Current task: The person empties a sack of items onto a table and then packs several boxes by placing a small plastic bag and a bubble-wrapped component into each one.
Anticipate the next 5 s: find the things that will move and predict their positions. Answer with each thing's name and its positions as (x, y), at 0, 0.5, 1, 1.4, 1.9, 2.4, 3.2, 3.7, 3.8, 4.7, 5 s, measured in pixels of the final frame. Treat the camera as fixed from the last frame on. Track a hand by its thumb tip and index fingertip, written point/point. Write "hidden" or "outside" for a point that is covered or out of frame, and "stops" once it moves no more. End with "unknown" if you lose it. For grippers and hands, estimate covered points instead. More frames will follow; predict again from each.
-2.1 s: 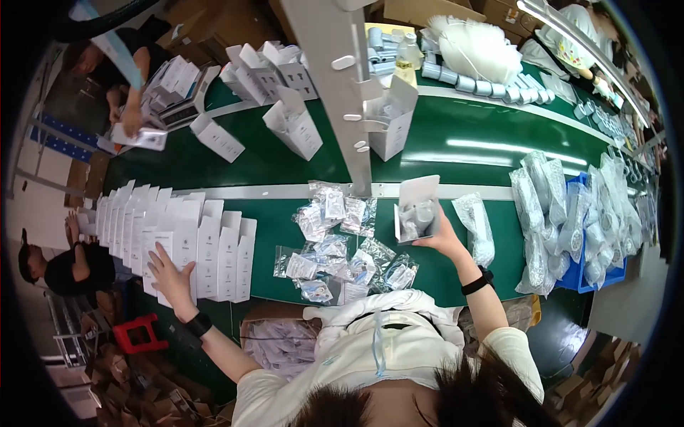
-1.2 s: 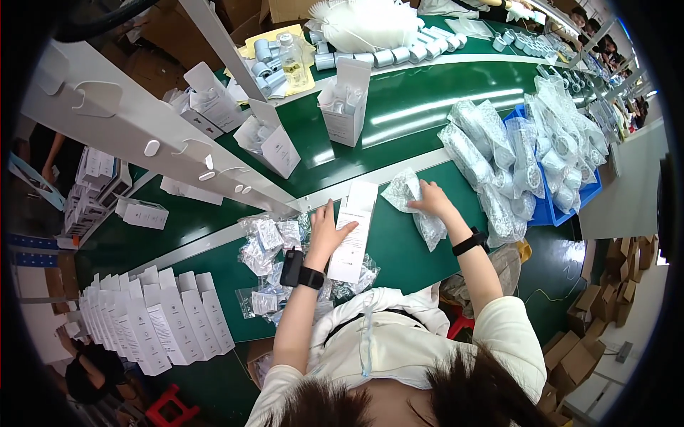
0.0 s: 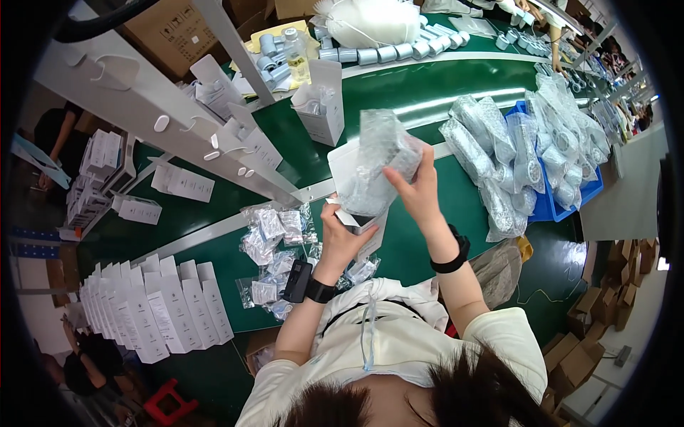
white cardboard box: (356, 208) (320, 218) (322, 205) (319, 202) (311, 210) (318, 203) (278, 121) stops
white cardboard box: hidden hidden hidden (163, 308) (163, 308) (163, 308) (355, 210) (359, 193) (361, 188) (337, 188) (346, 194)
bubble-wrapped component: (379, 165) (325, 190) (319, 211) hidden hidden hidden hidden hidden hidden hidden hidden
bubble-wrapped component: (465, 152) (465, 152) (465, 152) (465, 152) (465, 152) (465, 152) (465, 147) (450, 171) (445, 172) (341, 191) (350, 197)
small plastic accessory bag: (361, 270) (361, 270) (358, 268) (324, 213) (320, 205) hidden hidden hidden hidden hidden hidden
left hand: (371, 227)/(336, 206) (346, 230)/(317, 214) (340, 227)/(309, 213) (315, 207)/(311, 205) (315, 203)/(309, 201) (180, 308)/(140, 299) (361, 224)/(337, 196) (363, 202)/(343, 166) (363, 203)/(340, 160) (351, 215)/(317, 195) (356, 220)/(331, 199)
right hand: (389, 166)/(412, 139) (353, 188)/(359, 169) (370, 269)/(355, 257) (357, 222)/(344, 218) (344, 223)/(337, 216) (341, 227)/(337, 165) (436, 129)/(445, 121) (446, 172)/(447, 143) (442, 171)/(444, 138) (333, 265)/(325, 256) (352, 270)/(348, 264)

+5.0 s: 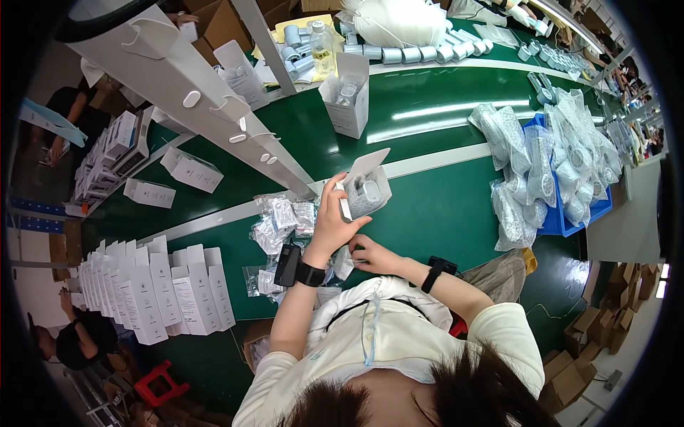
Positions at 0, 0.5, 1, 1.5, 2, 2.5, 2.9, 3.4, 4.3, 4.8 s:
white cardboard box: (363, 189) (364, 190) (346, 203) (365, 148) (363, 90) stops
white cardboard box: hidden (143, 302) (143, 302) (143, 301) (346, 252) (375, 214) (381, 201) (375, 218) (291, 236) (355, 198)
bubble-wrapped component: (540, 162) (540, 162) (540, 162) (540, 162) (540, 162) (536, 158) (516, 152) (419, 178) (297, 238) (357, 201)
small plastic accessory bag: (344, 260) (394, 201) (357, 203) hidden hidden hidden hidden hidden hidden hidden
small plastic accessory bag: (305, 218) (305, 218) (305, 218) (305, 218) (305, 218) (305, 218) (305, 218) (305, 218) (313, 213) (422, 191)
left hand: (368, 217)/(346, 193) (354, 190)/(352, 188) (349, 200)/(344, 194) (153, 316)/(124, 302) (338, 284)/(303, 231) (372, 218)/(353, 188) (383, 222)/(366, 174) (383, 230)/(365, 187) (314, 264)/(273, 253) (361, 226)/(337, 204)
right hand: (359, 267)/(356, 261) (410, 203)/(410, 188) (371, 231)/(361, 200) (366, 179)/(372, 149) (393, 122)/(415, 96) (535, 148)/(543, 145) (522, 162)/(531, 140) (439, 155)/(454, 142) (319, 223)/(312, 209) (427, 197)/(428, 190)

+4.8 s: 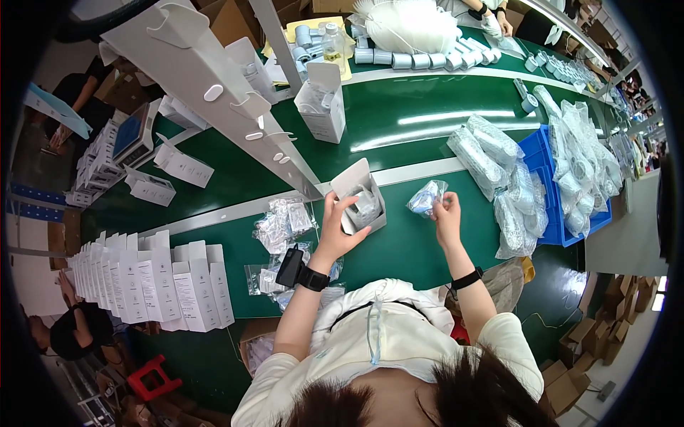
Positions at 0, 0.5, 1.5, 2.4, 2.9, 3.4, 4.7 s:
white cardboard box: (359, 202) (364, 205) (377, 194) (342, 109) stops
white cardboard box: (158, 281) (158, 281) (158, 282) (374, 225) (381, 214) (353, 195) (366, 208)
bubble-wrapped component: (476, 162) (476, 162) (476, 162) (466, 165) (454, 165) (357, 202) hidden
small plastic accessory bag: (426, 199) (381, 204) (375, 198) hidden hidden hidden hidden
small plastic accessory bag: (298, 217) (298, 217) (298, 217) (298, 217) (298, 217) (298, 217) (362, 228)
left hand: (365, 231)/(343, 208) (353, 209)/(347, 208) (174, 301)/(145, 273) (374, 222)/(358, 189) (384, 228)/(369, 187) (364, 230)/(333, 215) (357, 214)/(354, 209)
right hand: (431, 204)/(432, 197) (393, 206)/(393, 198) (375, 217)/(393, 158) (464, 167)/(469, 154) (445, 154)/(469, 128) (381, 192)/(381, 175) (392, 231)/(384, 222)

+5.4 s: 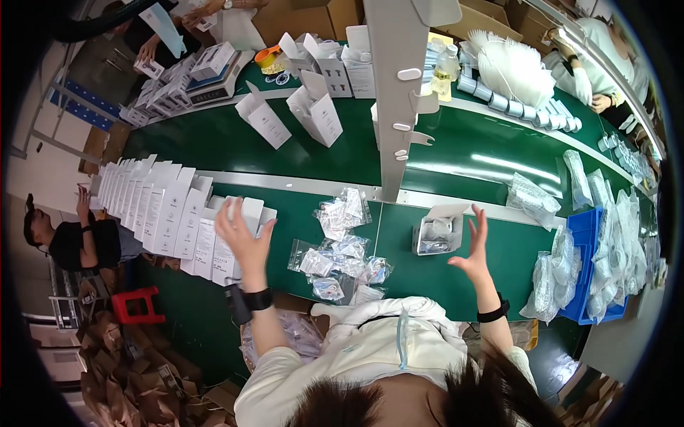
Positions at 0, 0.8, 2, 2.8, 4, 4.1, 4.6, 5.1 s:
white cardboard box: (260, 240) (416, 237) (440, 218) (419, 210) (404, 210) (412, 214) (448, 147) (420, 123)
white cardboard box: hidden (265, 255) (265, 255) (265, 255) (265, 255) (265, 255) (281, 251) (413, 234)
bubble-wrapped component: (532, 200) (532, 200) (458, 195) (421, 212) (415, 213) (414, 213) hidden hidden
small plastic accessory bag: (374, 270) hidden hidden (430, 266) (403, 220) (413, 229) hidden hidden
left hand: (272, 224)/(248, 201) (421, 244)/(408, 207) (446, 237)/(428, 213) (413, 242)/(400, 214) (394, 211)/(391, 206) (364, 217)/(353, 198) (287, 276)/(276, 245) (408, 245)/(393, 212)
right hand: (438, 259)/(467, 215) (472, 173)/(488, 139) (462, 205)/(478, 189) (439, 267)/(438, 256) (410, 258)/(408, 232) (415, 246)/(424, 205) (437, 172)/(466, 136) (520, 146)/(533, 138)

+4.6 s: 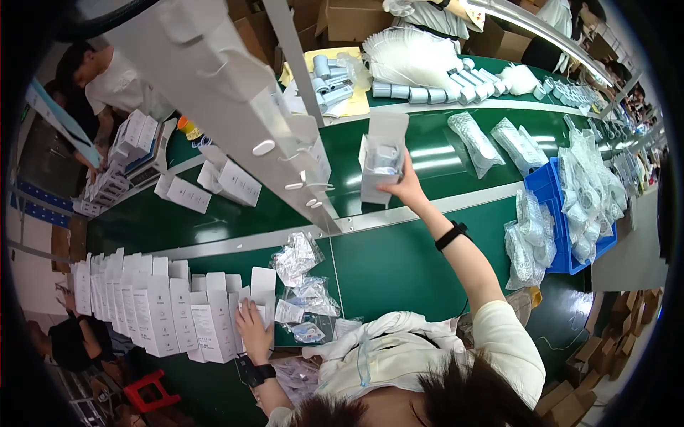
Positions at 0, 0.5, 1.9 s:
white cardboard box: (383, 162) (350, 145) (350, 145)
white cardboard box: (258, 307) (371, 258) (376, 257)
bubble-wrapped component: (476, 144) (476, 144) (402, 221)
left hand: (273, 327)/(252, 303) (373, 266)/(349, 241) (394, 268)/(368, 248)
right hand: (378, 190)/(398, 145) (457, 132)/(468, 119) (399, 228)/(437, 198)

